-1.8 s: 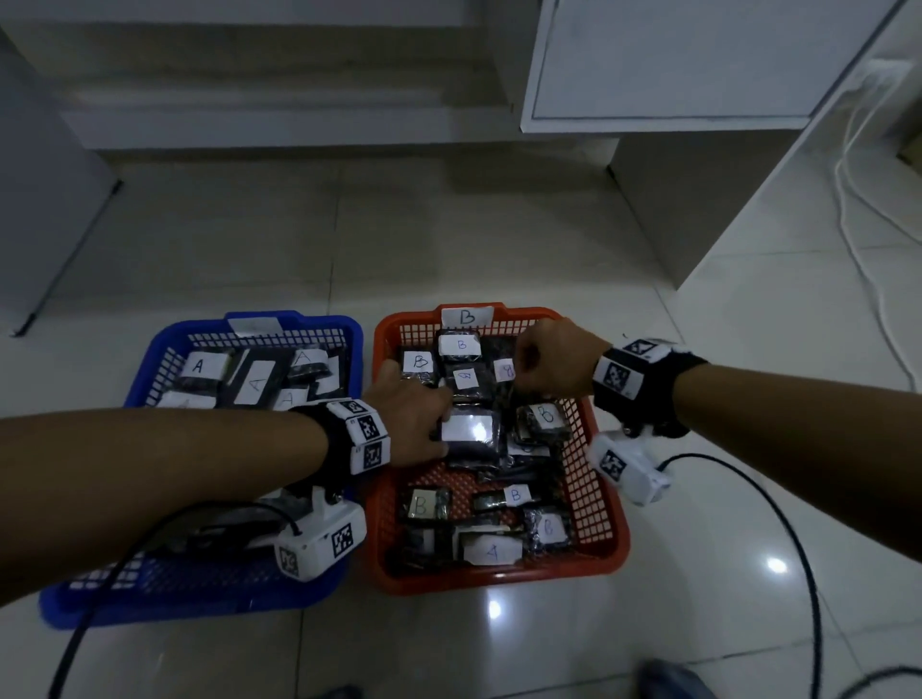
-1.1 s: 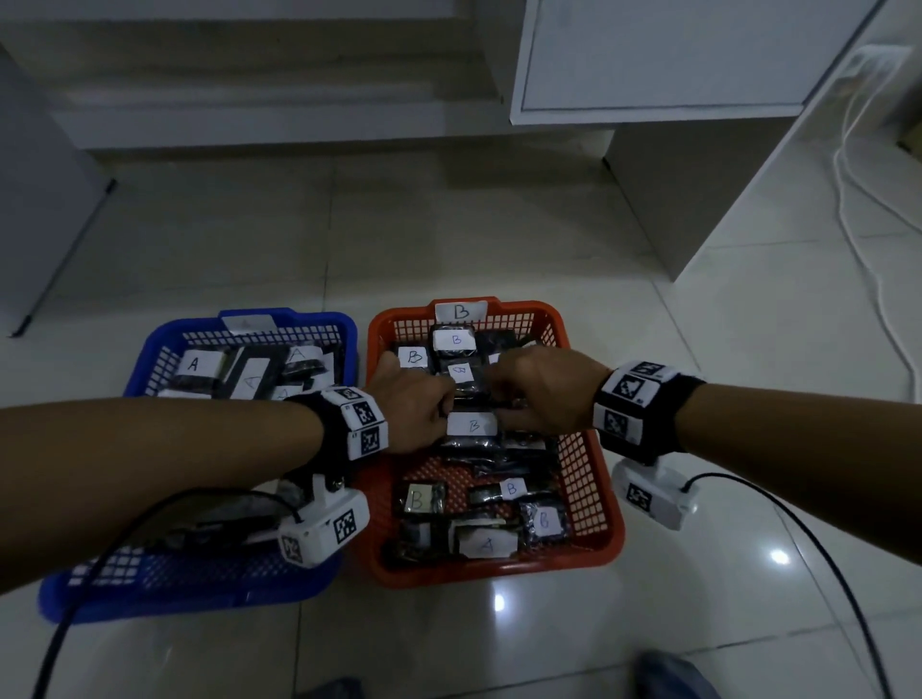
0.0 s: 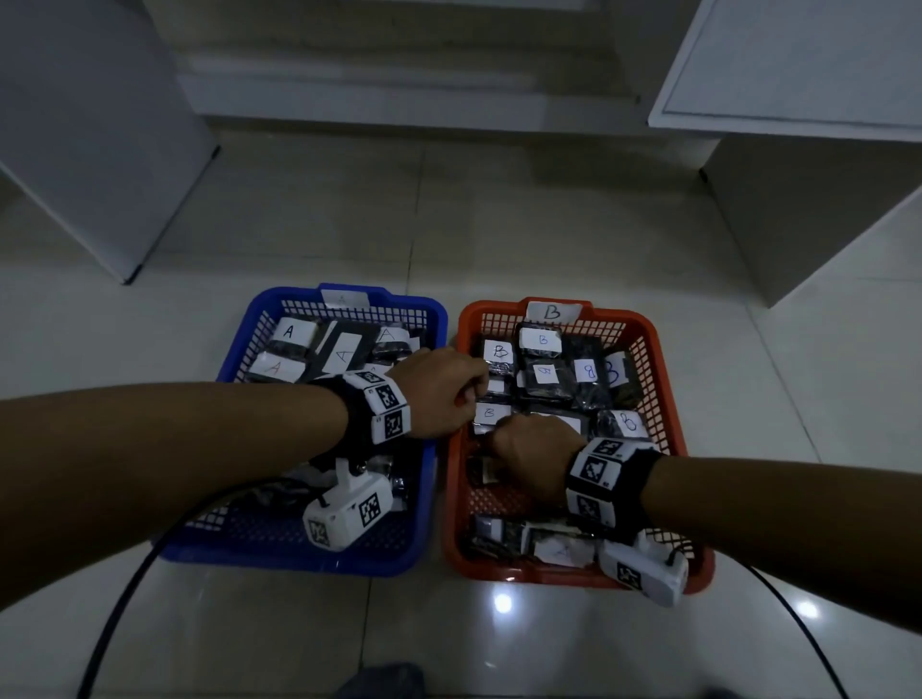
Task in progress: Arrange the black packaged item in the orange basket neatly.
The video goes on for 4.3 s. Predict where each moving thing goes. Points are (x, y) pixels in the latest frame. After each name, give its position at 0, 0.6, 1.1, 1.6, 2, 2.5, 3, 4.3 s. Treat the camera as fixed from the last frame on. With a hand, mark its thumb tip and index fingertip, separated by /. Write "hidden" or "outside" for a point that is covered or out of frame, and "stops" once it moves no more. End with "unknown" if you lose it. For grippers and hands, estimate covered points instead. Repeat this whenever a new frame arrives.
small black packet with white label A: (562, 549) (562, 549) (562, 549) (560, 550) (559, 546) (557, 550) (555, 551) (535, 477)
left hand: (473, 398)/(478, 397) (474, 410)/(479, 408) (476, 415)/(480, 412) (485, 545)/(491, 523) (509, 462)/(498, 453) (490, 440)/(479, 427) (502, 481)/(520, 425) (490, 473)/(507, 433)
right hand: (487, 479)/(493, 456) (478, 467)/(502, 464) (487, 464)/(495, 452) (565, 547)/(554, 525) (574, 551)/(566, 528) (580, 545)/(570, 531) (574, 560)/(566, 539) (550, 459)/(553, 465)

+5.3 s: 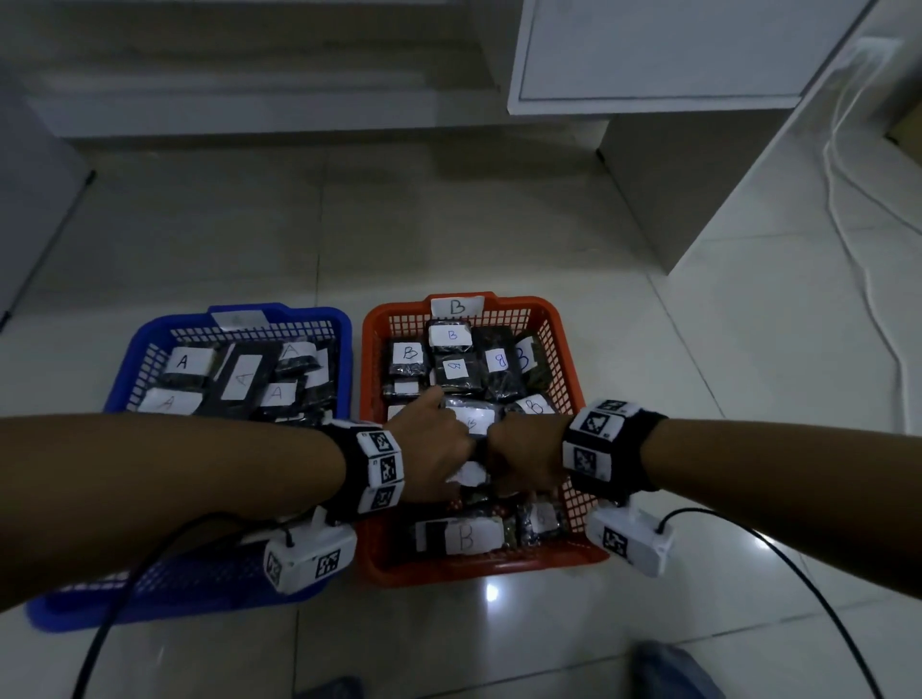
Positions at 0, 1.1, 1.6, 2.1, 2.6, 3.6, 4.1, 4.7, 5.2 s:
small black packet with white label A: (468, 473) (278, 416) (318, 448) hidden hidden (308, 449) (310, 452) hidden hidden
small black packet with blue B label: hidden (386, 470) (386, 470) (386, 470) (386, 470) (386, 470) (386, 470) (406, 468) (421, 466)
left hand: (465, 477)/(441, 463) (163, 413)/(168, 403) (171, 459)/(176, 450) (242, 469)/(253, 441) (234, 468)/(229, 437) (232, 470)/(224, 441) (230, 471)/(223, 438) (427, 501)/(427, 482) (423, 482)/(418, 446)
right hand: (494, 482)/(509, 480) (286, 393)/(287, 394) (302, 416)/(297, 433) (300, 475)/(306, 441) (291, 467)/(304, 417) (280, 477)/(318, 417) (292, 486)/(313, 430) (526, 479)/(521, 476) (508, 495)/(510, 479)

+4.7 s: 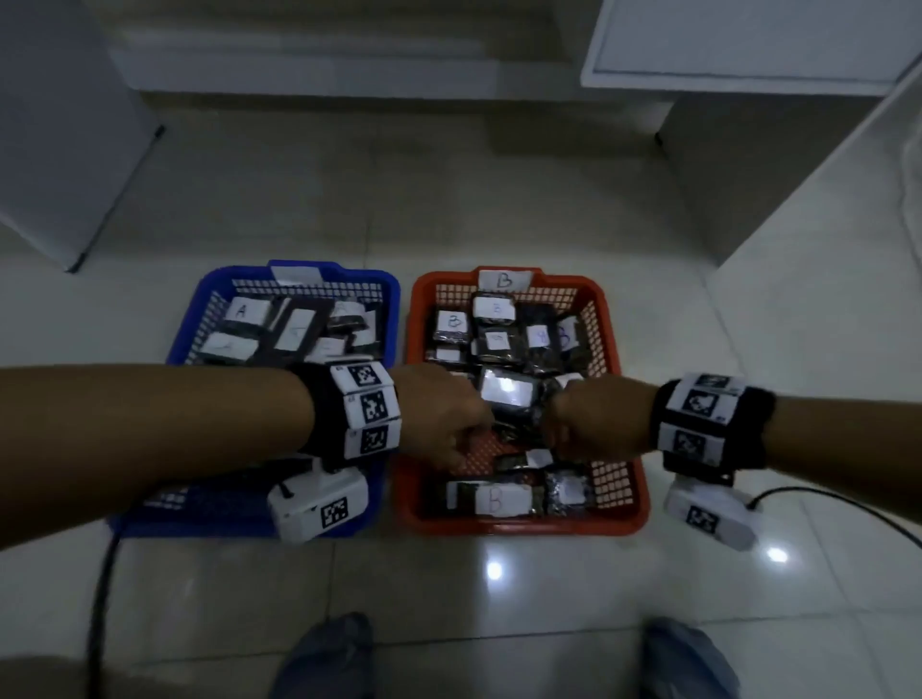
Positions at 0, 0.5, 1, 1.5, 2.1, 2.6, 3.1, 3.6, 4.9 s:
black packet with red B label: (504, 499) (504, 499) (504, 499) (504, 499) (504, 499) (502, 501) (513, 428) (503, 439) (503, 439)
long black packet with B label: (457, 496) (457, 496) (457, 496) (457, 496) (457, 496) (457, 496) (457, 496) (457, 496) (457, 397)
thin black packet with B label: (529, 460) (525, 456) hidden hidden hidden (496, 456) stops
left hand: (465, 460)/(465, 443) (459, 444)/(456, 410) (453, 444)/(453, 410) (450, 441)/(454, 410) (453, 436)/(450, 409) (450, 442)/(448, 416) (448, 441)/(448, 417) (453, 441)/(449, 417) (456, 381)/(453, 378)
right hand: (561, 450)/(556, 448) (540, 466)/(542, 451) (521, 449)/(521, 439) (512, 461)/(512, 436) (487, 442)/(493, 449) (502, 490)/(499, 480) (520, 421)/(513, 411) (515, 413)/(507, 414) (564, 487)/(545, 471)

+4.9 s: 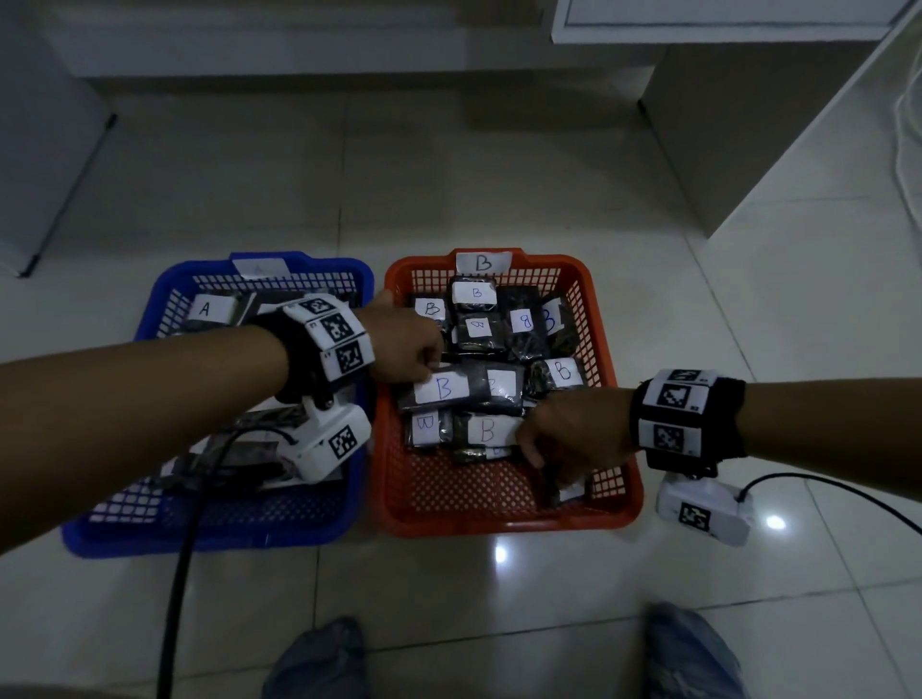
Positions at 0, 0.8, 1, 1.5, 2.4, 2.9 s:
long black packet with B label: (441, 388) (405, 288) (411, 297) (429, 381) (419, 382) (419, 382)
small square black packet with B label: (568, 487) (426, 375) (426, 375) hidden hidden hidden
left hand: (437, 372)/(434, 369) (394, 279)/(399, 266) (404, 290)/(409, 266) (402, 372)/(407, 352) (388, 372)/(367, 327) (372, 335)/(355, 316)
right hand: (555, 477)/(535, 462) (436, 358)/(444, 351) (452, 316)/(450, 316) (443, 350)/(438, 328) (556, 373)/(557, 310) (554, 343)/(549, 306)

